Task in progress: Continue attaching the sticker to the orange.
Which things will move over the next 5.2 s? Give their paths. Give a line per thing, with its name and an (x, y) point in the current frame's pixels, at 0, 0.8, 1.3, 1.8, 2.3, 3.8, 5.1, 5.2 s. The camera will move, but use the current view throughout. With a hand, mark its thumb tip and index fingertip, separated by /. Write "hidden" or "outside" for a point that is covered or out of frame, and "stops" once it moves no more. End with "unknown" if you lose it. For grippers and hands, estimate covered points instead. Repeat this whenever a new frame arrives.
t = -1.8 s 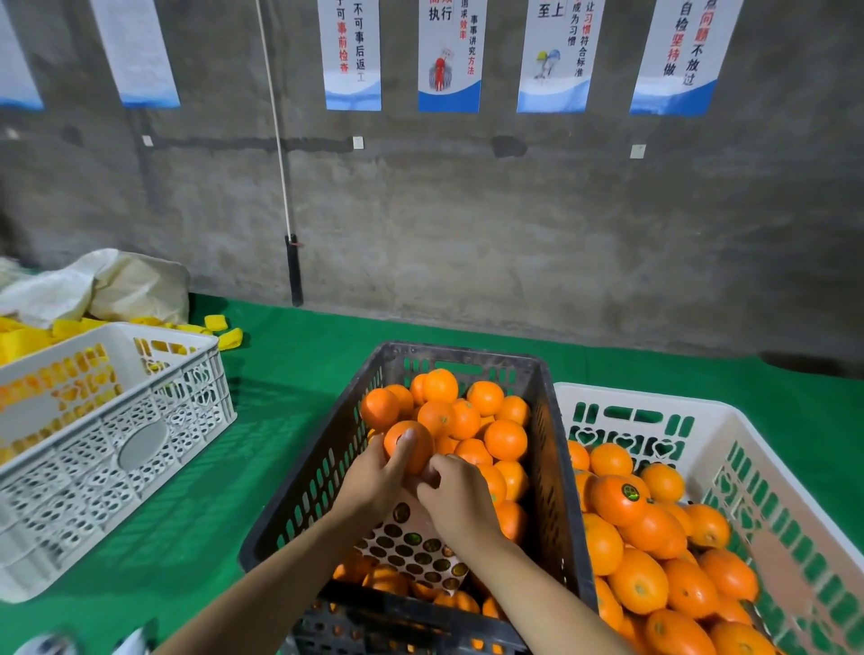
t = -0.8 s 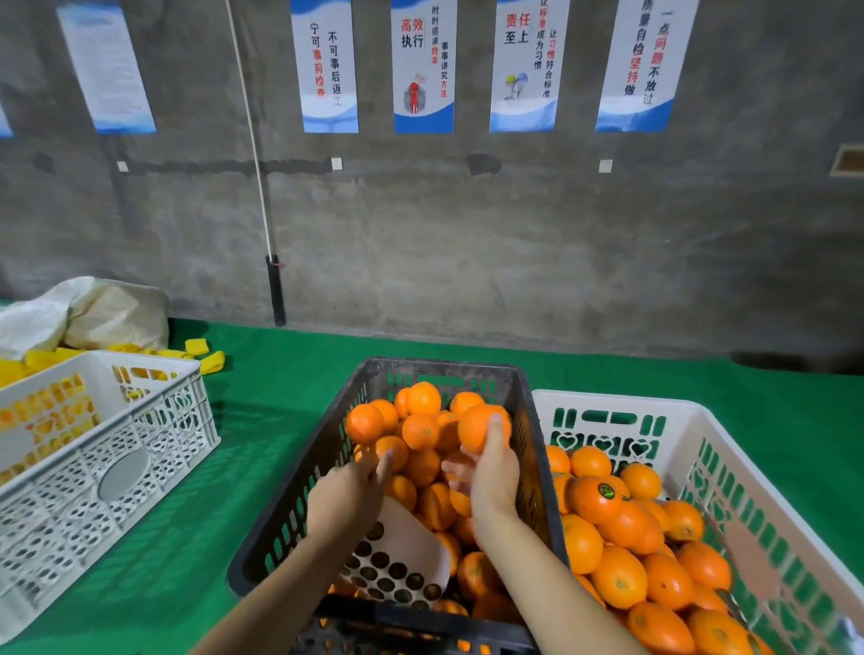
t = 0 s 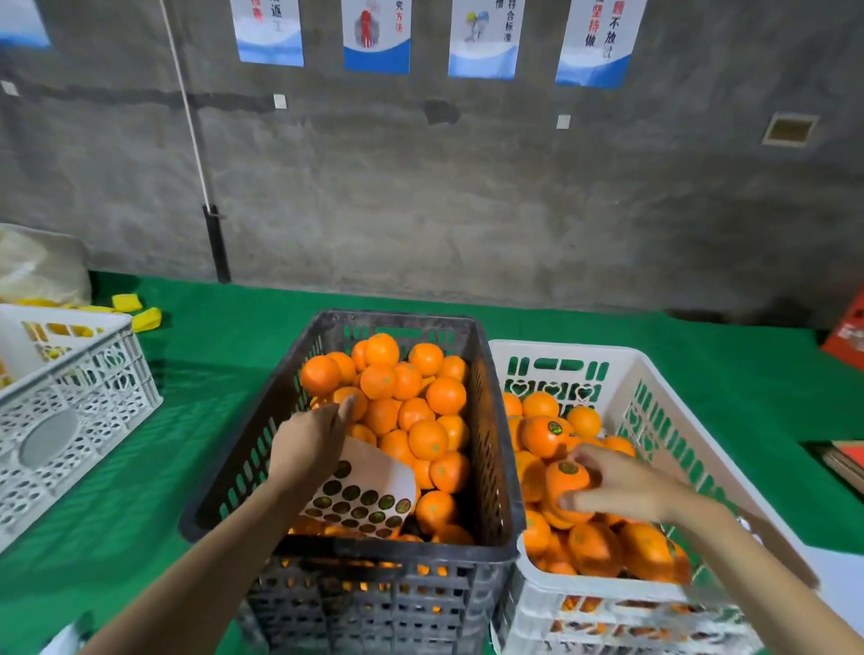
sticker sheet: (359, 492) (363, 498) (365, 492) (362, 481) (343, 469) (332, 468) (334, 474) (333, 475)
left hand: (353, 400)/(331, 441) (355, 409)/(330, 449) (345, 396)/(331, 440) (327, 384)/(318, 433) (327, 419)/(326, 441) (307, 420)/(303, 430) (314, 422)/(310, 427) (314, 422)/(311, 426)
right hand: (561, 505)/(566, 474) (537, 459)/(540, 415) (576, 568)/(542, 540) (345, 452)/(345, 435) (355, 422)/(363, 392) (430, 413)/(434, 424) (421, 422)/(421, 408) (416, 438)/(424, 402)

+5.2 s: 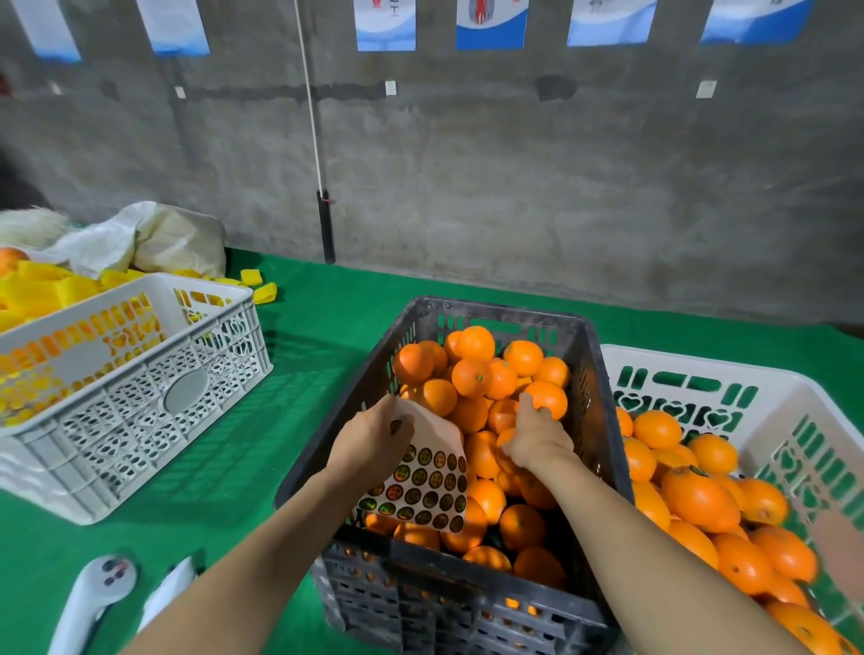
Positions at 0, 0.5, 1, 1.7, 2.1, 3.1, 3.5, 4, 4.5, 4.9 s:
sticker sheet: (421, 471) (423, 472) (419, 452) (421, 456) (422, 458) (454, 498) (457, 468) (464, 458) (462, 454) (436, 466)
orange: (514, 450) (489, 453) (507, 402) (625, 391) (630, 389) (754, 456) stops
left hand: (407, 413)/(403, 417) (409, 413)/(403, 418) (397, 398)/(394, 406) (397, 400)/(392, 412) (398, 402)/(392, 414) (425, 411)/(437, 438) (428, 414)/(428, 451) (430, 414)/(424, 447) (423, 416)/(423, 453) (386, 417)/(392, 430)
right hand: (509, 445)/(521, 406) (496, 470)/(500, 442) (524, 369)/(513, 384) (675, 416)/(595, 382) (672, 422)/(612, 396) (448, 439)/(442, 412) (448, 444)/(432, 428) (447, 448)/(433, 435) (445, 453)/(440, 446) (471, 419)/(469, 437)

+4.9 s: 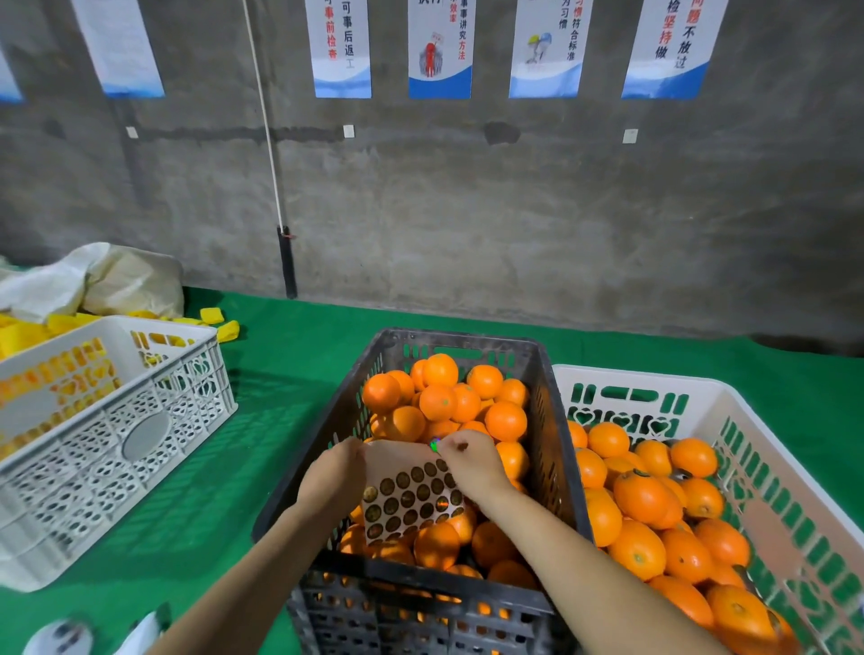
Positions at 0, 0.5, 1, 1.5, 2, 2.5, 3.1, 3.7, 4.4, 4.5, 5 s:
sticker sheet: (408, 489) (410, 506) (412, 502) (413, 505) (415, 507) (415, 509) (419, 455) (430, 482) (443, 460) (454, 445) (436, 444)
orange: (436, 402) (436, 402) (436, 402) (437, 402) (440, 402) (439, 402) (462, 379) (650, 468) hidden hidden hidden
left hand: (358, 445)/(364, 458) (356, 462)/(370, 452) (361, 457)/(377, 444) (367, 458)/(380, 451) (369, 453)/(384, 455) (371, 454)/(379, 457) (373, 426)/(383, 422) (394, 444)/(401, 445) (382, 438)/(397, 431) (386, 424)/(395, 423) (392, 438)/(401, 436)
right hand: (439, 441)/(438, 458) (442, 398)/(443, 399) (436, 393)/(437, 397) (437, 395)/(460, 400) (441, 395)/(466, 398) (437, 395)/(462, 393) (454, 368)/(470, 355) (624, 462)/(653, 446) (625, 448)/(640, 488) (577, 425)/(591, 460) (465, 417)/(504, 393)

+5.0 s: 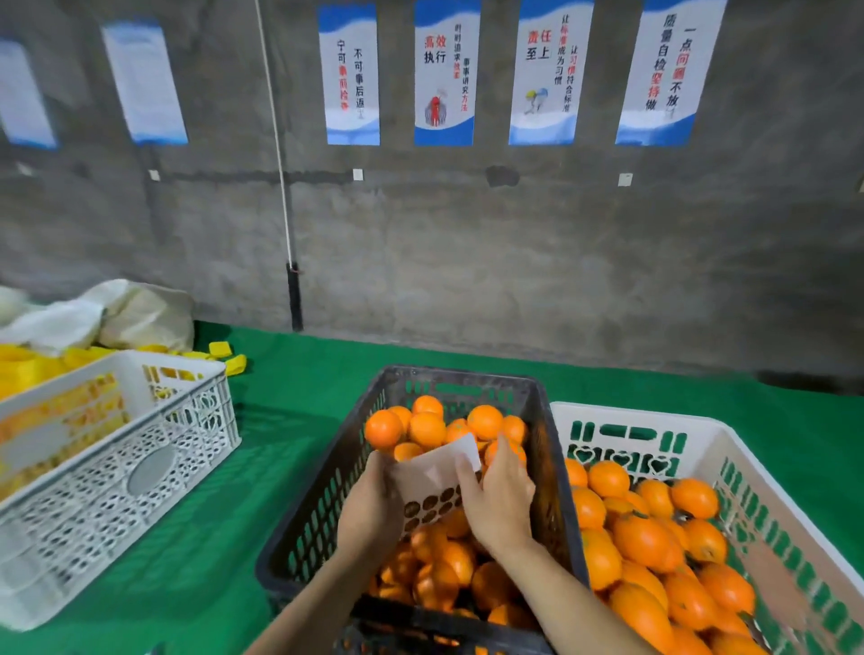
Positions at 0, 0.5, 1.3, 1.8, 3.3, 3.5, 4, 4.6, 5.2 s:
sticker sheet: (435, 482) (440, 482) (430, 501) (426, 517) (398, 505) (397, 506) (401, 506) (401, 504) (386, 487)
left hand: (391, 475)/(400, 473) (390, 476)/(401, 467) (409, 490)/(431, 478) (414, 471)/(427, 504) (364, 462)/(368, 477) (362, 463)/(368, 478) (363, 463)/(367, 477) (363, 462)/(368, 474) (344, 456)/(351, 471)
right hand: (462, 455)/(501, 432) (499, 444)/(490, 436) (431, 478)/(429, 465) (433, 492)/(425, 483) (433, 573)/(447, 580) (431, 578)/(441, 566) (427, 585)/(449, 547) (420, 576)/(444, 561) (424, 588)/(445, 570)

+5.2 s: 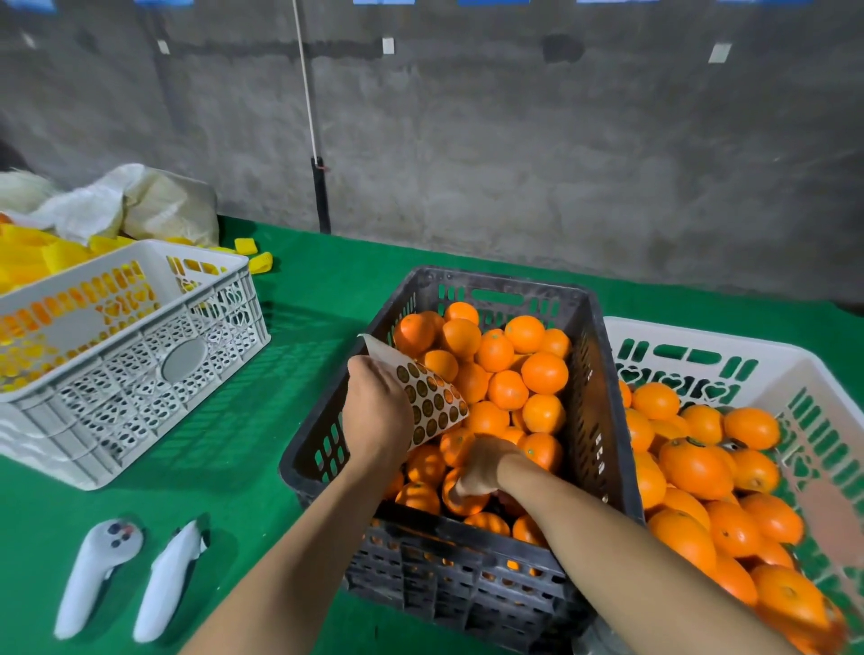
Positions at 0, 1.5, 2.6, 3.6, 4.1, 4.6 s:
sticker sheet: (419, 394) (436, 403) (474, 398) (445, 389) (434, 375) (449, 346)
orange: (464, 492) (497, 402) (685, 437) hidden hidden hidden
left hand: (373, 360)/(380, 376) (400, 349)/(404, 378) (435, 344)/(446, 373) (451, 357)/(423, 383) (427, 331)/(418, 350) (441, 371)/(444, 339)
right hand: (453, 491)/(474, 476) (475, 420)/(510, 385) (623, 422)/(696, 393) (455, 386)/(459, 366) (472, 395)/(472, 395) (466, 423)/(474, 424)

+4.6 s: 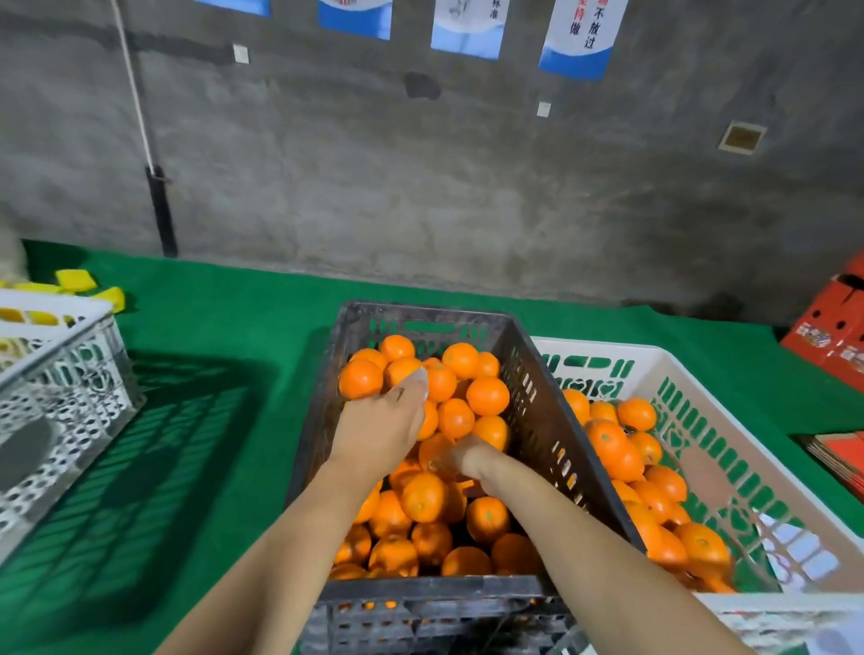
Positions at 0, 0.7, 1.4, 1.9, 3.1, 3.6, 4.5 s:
sticker sheet: (419, 385) (428, 388) (426, 387) (413, 365) (428, 407) (438, 388) (425, 423)
orange: (424, 497) (424, 497) (409, 510) (437, 451) (626, 447) (633, 461) (633, 461)
left hand: (413, 413)/(413, 378) (425, 410)/(421, 382) (421, 411)/(418, 381) (411, 386)/(409, 362) (418, 417)/(421, 387) (431, 405)/(428, 391) (398, 374)/(408, 407)
right hand: (433, 459)/(439, 458) (430, 471)/(435, 472) (405, 530)/(397, 482) (418, 449)/(442, 442) (620, 441)/(628, 408) (661, 437)/(660, 418) (438, 406)/(446, 383)

